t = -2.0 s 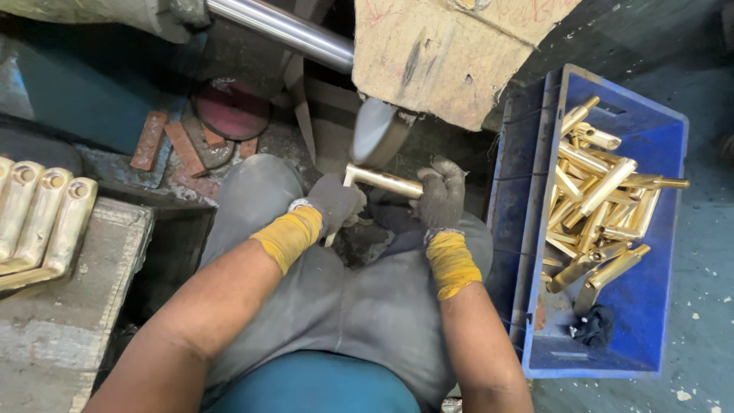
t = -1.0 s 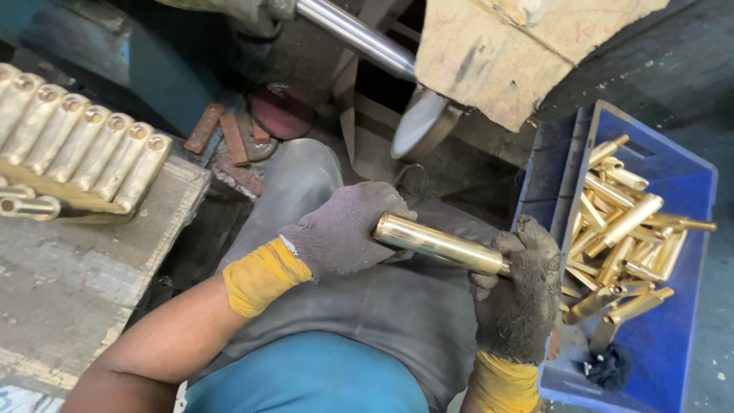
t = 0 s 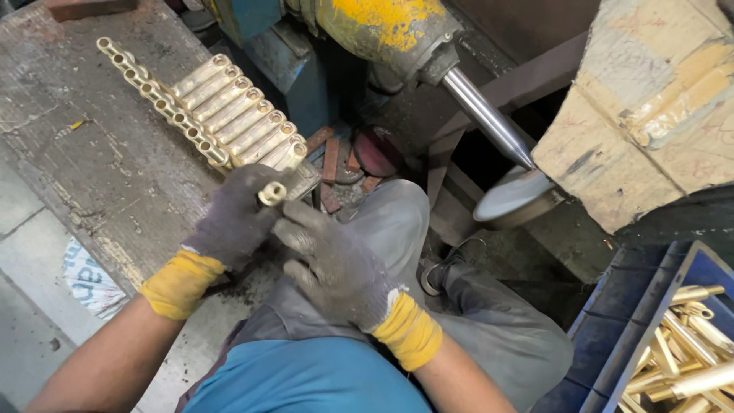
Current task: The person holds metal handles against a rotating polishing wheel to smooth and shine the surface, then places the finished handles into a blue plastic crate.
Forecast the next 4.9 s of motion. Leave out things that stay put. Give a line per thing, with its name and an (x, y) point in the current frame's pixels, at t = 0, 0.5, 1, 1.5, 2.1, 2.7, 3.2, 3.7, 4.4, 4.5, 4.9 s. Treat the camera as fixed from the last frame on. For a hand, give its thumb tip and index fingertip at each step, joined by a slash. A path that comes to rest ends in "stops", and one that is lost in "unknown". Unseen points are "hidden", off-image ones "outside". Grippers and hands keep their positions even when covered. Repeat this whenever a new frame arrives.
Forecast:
L-shaped brass handle: (275, 190) (284, 170) (278, 170) (275, 142) stops
L-shaped brass handle: outside outside outside outside outside outside outside (543, 325) (464, 269) (469, 268) (464, 237)
left hand: (281, 204)/(284, 182) (276, 186)/(267, 159) (261, 172)/(239, 154) (276, 129)/(261, 115) (404, 221)/(416, 203) (429, 206)/(435, 198) (438, 207)/(441, 202) (433, 206)/(433, 205) (427, 205)/(423, 209) (428, 200)/(424, 205) (461, 192)/(455, 198)
right hand: (293, 266)/(284, 221) (351, 282)/(358, 250) (372, 279)/(377, 249) (380, 263)/(387, 237) (589, 374)/(605, 374) (599, 403)/outside outside (475, 306)/(474, 297) (529, 322)/(546, 312) (535, 324)/(559, 310) outside

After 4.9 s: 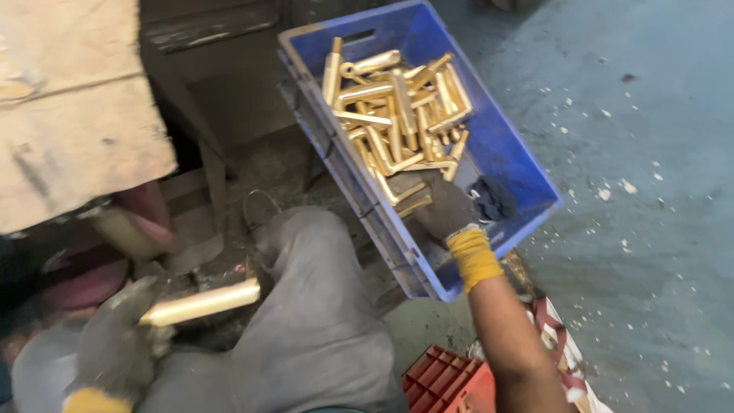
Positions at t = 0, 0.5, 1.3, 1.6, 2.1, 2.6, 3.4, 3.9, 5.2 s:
L-shaped brass handle: (204, 303) (203, 278) (199, 264) (198, 258) (203, 256) (212, 275) (218, 326) (224, 269) (211, 272)
reddish-brown polishing compound block: hidden hidden (213, 266) (181, 269) (187, 272) hidden hidden hidden hidden
left hand: (143, 296)/(158, 290) (156, 281)/(177, 285) (158, 263)/(176, 261) (159, 261)/(174, 255) (163, 259)/(175, 254) (172, 272)/(183, 264) (155, 294)/(187, 270) (179, 239)/(216, 243) (172, 254)/(199, 247)
right hand: (419, 206)/(427, 186) (431, 229)/(435, 223) (228, 281)/(223, 257) (192, 288)/(203, 289) (203, 267)/(211, 278) (344, 202)/(359, 183) (234, 300)/(227, 287) (223, 269)/(222, 264) (224, 265)/(220, 257)

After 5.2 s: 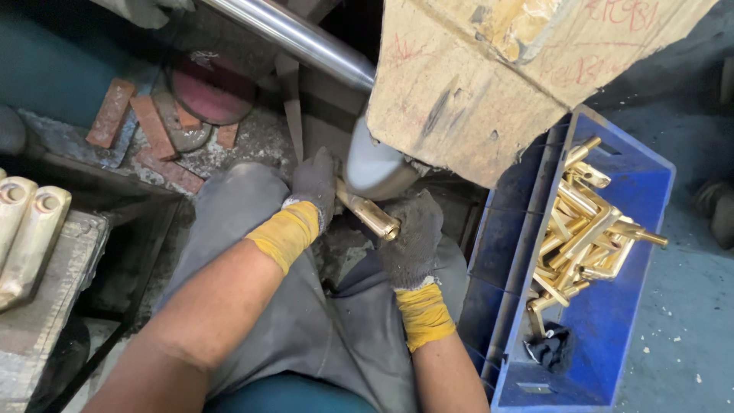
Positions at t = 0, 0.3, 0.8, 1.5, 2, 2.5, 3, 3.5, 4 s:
L-shaped brass handle: (368, 211) (366, 211) (361, 196) (376, 348) (401, 238) (387, 222) (373, 208) (365, 205) (384, 214)
left hand: (325, 149)/(341, 161) (320, 154)/(334, 167) (325, 172)/(318, 163) (398, 244)/(422, 204) (356, 165)/(361, 174) (339, 150)/(348, 160) (320, 143)/(325, 155) (314, 146)/(320, 161) (333, 150)/(341, 159)
right hand: (385, 218)/(394, 212) (383, 216)/(391, 209) (385, 213)/(391, 202) (401, 389)/(385, 377) (416, 252)/(426, 247) (402, 239)/(414, 229) (388, 216)/(397, 211) (382, 217)/(388, 208) (397, 229)/(410, 222)

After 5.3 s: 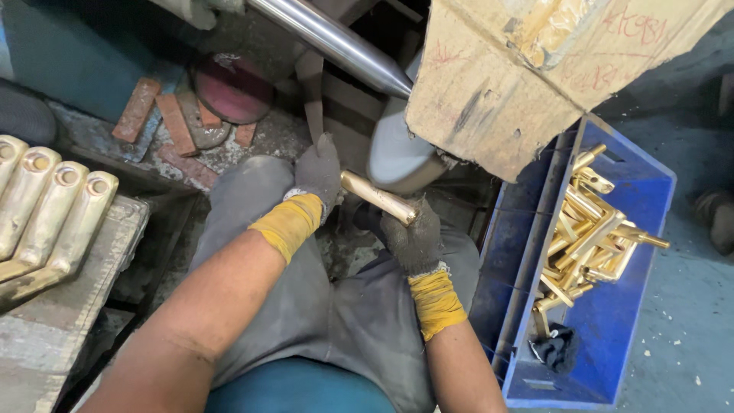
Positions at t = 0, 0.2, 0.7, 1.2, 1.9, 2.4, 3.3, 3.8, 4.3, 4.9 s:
L-shaped brass handle: (378, 197) (391, 200) (384, 203) (393, 200) (381, 199) (390, 204) (391, 203) (384, 199) (394, 203) (381, 200)
left hand: (327, 136)/(336, 147) (342, 135)/(343, 145) (333, 138)/(336, 152) (342, 136)/(344, 145) (330, 134)/(332, 147) (339, 138)/(340, 146) (340, 139)/(344, 147) (332, 135)/(333, 146) (343, 141)/(345, 150) (332, 133)/(334, 146)
right hand: (386, 219)/(390, 199) (397, 222)/(403, 208) (391, 225)/(393, 203) (397, 223)/(394, 211) (387, 223)/(379, 198) (389, 231)/(387, 222) (389, 229)/(387, 219) (381, 227)/(377, 214) (398, 233)/(391, 222) (385, 231)/(377, 216)

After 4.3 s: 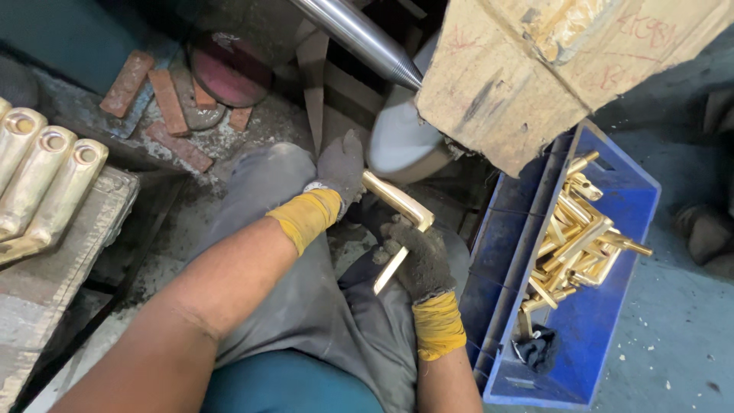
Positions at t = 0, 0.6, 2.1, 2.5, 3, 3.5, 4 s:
L-shaped brass handle: (399, 201) (387, 196) (397, 199) (379, 192) (401, 201) (377, 187) (392, 196)
left hand: (353, 134)/(352, 144) (343, 124)/(343, 138) (354, 131)/(351, 142) (338, 128)/(338, 140) (361, 134)/(360, 144) (334, 128)/(338, 133) (352, 130)/(352, 140)
right hand: (403, 230)/(395, 219) (390, 227)/(382, 211) (415, 230)/(394, 217) (395, 224)/(378, 211) (425, 228)/(399, 218) (399, 217)/(377, 208) (417, 224)/(392, 216)

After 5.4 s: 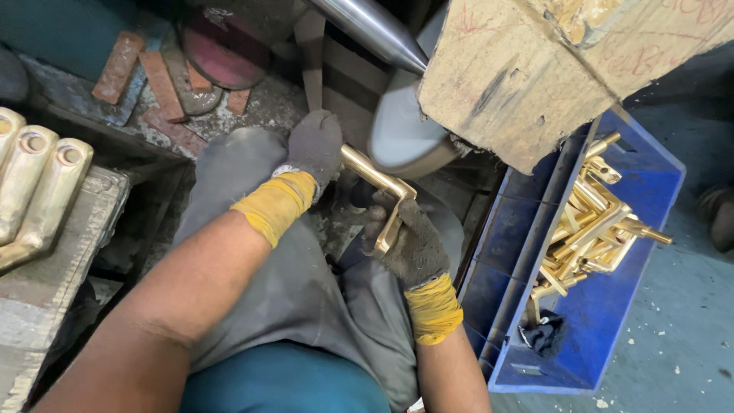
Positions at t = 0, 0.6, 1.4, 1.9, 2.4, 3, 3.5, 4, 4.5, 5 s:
L-shaped brass handle: (380, 176) (372, 175) (438, 375) (437, 320) (426, 199) (421, 197) (432, 204) (421, 230) (413, 201) (415, 199)
left hand: (336, 119)/(337, 116) (330, 124)/(331, 130) (563, 357)/(571, 280) (474, 235)/(480, 205) (397, 145)/(391, 142) (390, 139)/(383, 128) (398, 148)/(393, 142) (407, 170)/(398, 192) (398, 161)/(387, 174) (398, 159)/(388, 171)
right hand: (410, 207)/(381, 200) (412, 197)/(380, 203) (409, 355)/(390, 343) (417, 360)/(425, 346) (442, 203)/(458, 199) (430, 234)/(420, 214) (449, 237)/(435, 236) (430, 244)/(455, 232) (534, 286)/(549, 286) (491, 283)/(492, 283)

